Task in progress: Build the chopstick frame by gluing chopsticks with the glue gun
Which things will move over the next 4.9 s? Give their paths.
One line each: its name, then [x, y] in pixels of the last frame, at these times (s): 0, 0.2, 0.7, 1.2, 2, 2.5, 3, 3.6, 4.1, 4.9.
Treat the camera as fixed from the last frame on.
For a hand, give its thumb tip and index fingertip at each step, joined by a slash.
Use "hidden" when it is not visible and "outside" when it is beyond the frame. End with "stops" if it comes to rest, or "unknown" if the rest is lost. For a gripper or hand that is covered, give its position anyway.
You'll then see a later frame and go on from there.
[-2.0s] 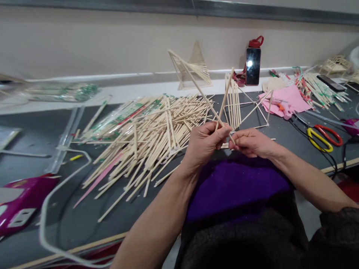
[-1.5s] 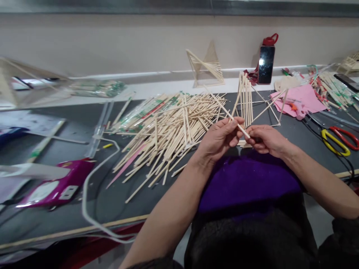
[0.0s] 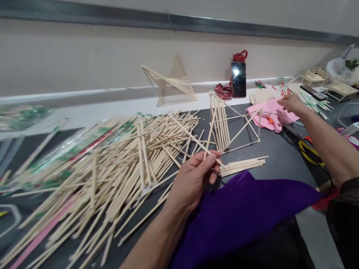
pair of wooden chopsticks: [205, 148] [210, 150] [213, 154] [213, 155] [213, 156] [212, 155] [212, 156] [213, 154] [214, 154] [241, 147]
left hand: [222, 153]/[221, 157] [224, 156]/[223, 160] [225, 159]/[226, 165] [225, 159]/[226, 165] [223, 160]/[225, 167] [226, 159]/[225, 165] [223, 160]/[225, 168] [226, 160]/[226, 166] [226, 159]/[226, 166] [239, 171]/[240, 177]
right hand: [278, 102]/[279, 105] [268, 106]/[274, 103] [273, 108]/[272, 105] [275, 101]/[272, 98] [258, 84]/[256, 85] [266, 88]/[265, 88] [242, 106]/[235, 108] [265, 92]/[264, 93] [288, 103]/[289, 103] [297, 107]/[290, 112]

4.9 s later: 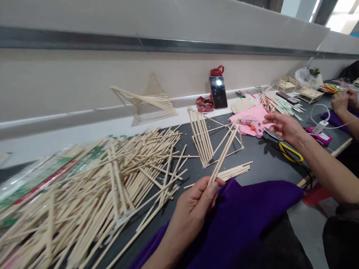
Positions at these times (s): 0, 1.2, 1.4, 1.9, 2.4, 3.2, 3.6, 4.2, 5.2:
pair of wooden chopsticks: [222, 158] [243, 151] [244, 152] [243, 155] [244, 157] [242, 160] [243, 163] [223, 192] [227, 183]
left hand: [221, 183]/[224, 188] [222, 183]/[229, 189] [221, 180]/[225, 183] [223, 183]/[221, 194] [218, 185]/[221, 187] [222, 181]/[222, 171] [219, 186]/[221, 188] [229, 205]/[227, 202] [129, 207]/[137, 191]
right hand: [270, 114]/[266, 118] [246, 141]/[245, 145] [246, 144]/[245, 147] [239, 151]/[240, 154] [241, 155]/[239, 157] [239, 159]/[239, 158] [260, 142]/[259, 142] [209, 175]/[206, 179] [202, 180]/[205, 187]

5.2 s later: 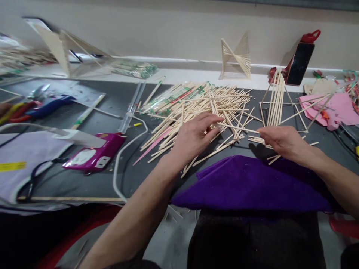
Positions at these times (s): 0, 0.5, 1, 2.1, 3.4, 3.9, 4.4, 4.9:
single wooden chopstick: [238, 129] [262, 149] [272, 139] [292, 161] [285, 162] [285, 160] [287, 162] [292, 154]
left hand: [220, 128]/[224, 121] [225, 127]/[225, 129] [270, 129]/[272, 129] [296, 154]/[282, 162] [291, 151]/[285, 160] [292, 153]/[284, 160] [293, 158]/[281, 163] [290, 146]/[289, 154]
right hand: [267, 137]/[266, 144] [283, 162]/[292, 174] [281, 162]/[277, 172] [290, 139]/[285, 146] [296, 134]/[284, 134] [289, 136]/[287, 141] [290, 140]/[290, 141] [290, 136]/[288, 141]

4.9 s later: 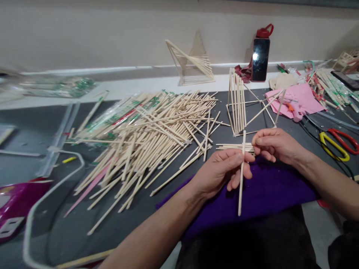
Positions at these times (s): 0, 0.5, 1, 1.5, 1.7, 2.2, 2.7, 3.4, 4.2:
single wooden chopstick: [242, 173] [243, 158] [242, 162] [242, 166] [241, 167] [241, 169] [241, 168] [240, 167] [239, 164]
left hand: [249, 156]/[254, 162] [249, 155]/[250, 148] [250, 156]/[249, 144] [252, 156]/[249, 151] [250, 158]/[248, 153] [248, 159]/[249, 156] [250, 157]/[248, 154] [247, 157]/[246, 155] [248, 157]/[246, 156]
right hand: [254, 141]/[254, 146] [253, 137]/[256, 148] [250, 151]/[247, 150] unknown

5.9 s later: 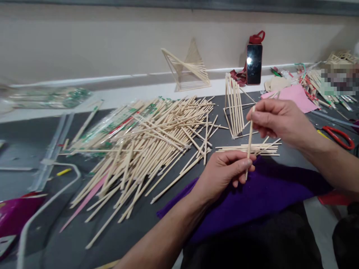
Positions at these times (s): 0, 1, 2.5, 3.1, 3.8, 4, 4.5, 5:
single wooden chopstick: [250, 143] [250, 102] [244, 107] [242, 107] [242, 109] [242, 109] [243, 109] [249, 91]
left hand: [254, 160]/[256, 160] [246, 137]/[253, 134] [243, 131]/[250, 128] [243, 131]/[250, 129] [249, 128]/[251, 129] [248, 130]/[251, 130] [248, 130]/[252, 130] [247, 120]/[250, 126]
right hand: [245, 117]/[251, 124] [244, 75]/[250, 77] [240, 87]/[242, 86] [239, 88]/[236, 88] [239, 89]/[236, 88] [240, 89]/[235, 89] [240, 88]/[236, 88] [255, 62]/[255, 64]

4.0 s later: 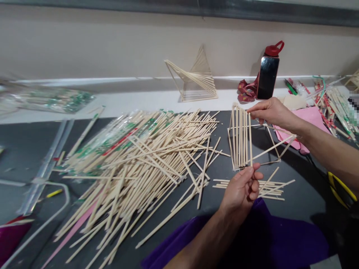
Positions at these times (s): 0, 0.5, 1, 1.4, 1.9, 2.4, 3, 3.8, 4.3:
single wooden chopstick: [251, 140] [251, 140] [263, 134] [283, 184] [268, 199] [271, 214] [270, 205] [259, 196] [249, 196]
short wooden chopstick: hidden hidden hidden hidden hidden [265, 177] [265, 171] [257, 189] [252, 192]
left hand: [255, 166]/[258, 166] [255, 166]/[259, 167] [255, 169]/[258, 171] [231, 193]/[236, 182] [255, 209]/[260, 193] [257, 218]/[262, 211] [250, 210]/[255, 202] [249, 201]/[247, 191] [241, 196]/[243, 194]
right hand: [251, 116]/[245, 116] [251, 115]/[246, 115] [274, 101]/[273, 104] [310, 180]/[311, 181] [294, 201]/[292, 201] [288, 176]/[282, 173] [291, 175]/[290, 177] [283, 200]/[281, 203] [273, 207]/[279, 214]

